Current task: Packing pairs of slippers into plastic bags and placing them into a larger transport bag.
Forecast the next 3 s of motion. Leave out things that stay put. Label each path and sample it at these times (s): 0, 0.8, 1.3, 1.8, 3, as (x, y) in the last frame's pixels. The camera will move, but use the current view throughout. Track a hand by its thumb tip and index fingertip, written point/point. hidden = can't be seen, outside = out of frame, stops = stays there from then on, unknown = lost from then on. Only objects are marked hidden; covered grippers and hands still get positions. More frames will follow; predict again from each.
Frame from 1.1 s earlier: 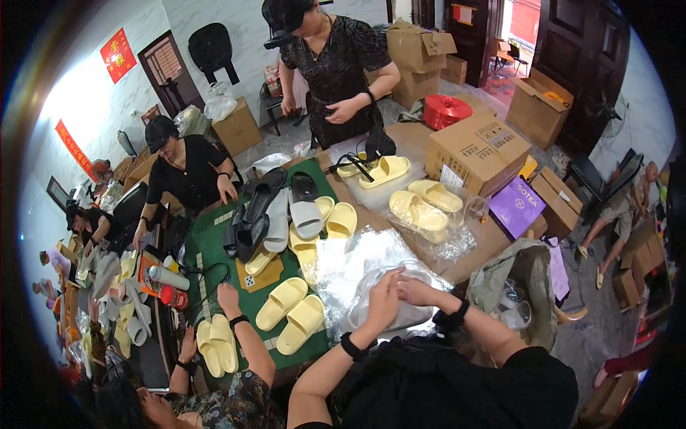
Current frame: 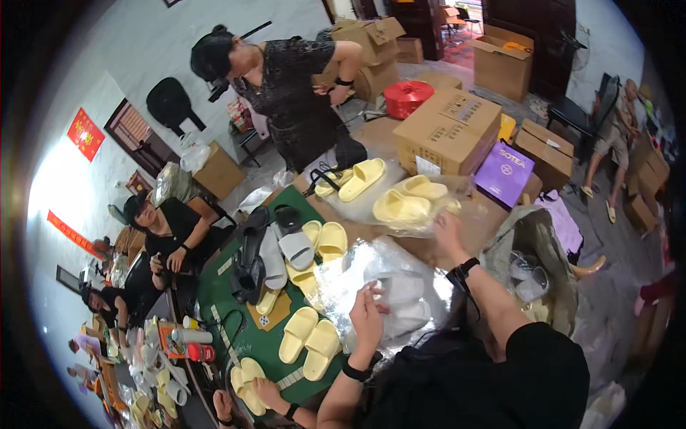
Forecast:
gray slippers in clear plastic bag: (399, 304) (459, 293) (548, 271) (490, 295) (480, 281)
yellow slippers in clear plastic bag: (412, 202) (504, 207) (620, 290) (541, 295) (534, 291)
left hand: (371, 291)/(379, 284) (446, 272)/(454, 263) (487, 280)/(481, 269) (483, 280)/(486, 274) (470, 300)/(469, 285)
right hand: (440, 225)/(440, 222) (501, 276)/(503, 266) (604, 285)/(612, 279) (531, 321)/(535, 321) (495, 311)/(496, 309)

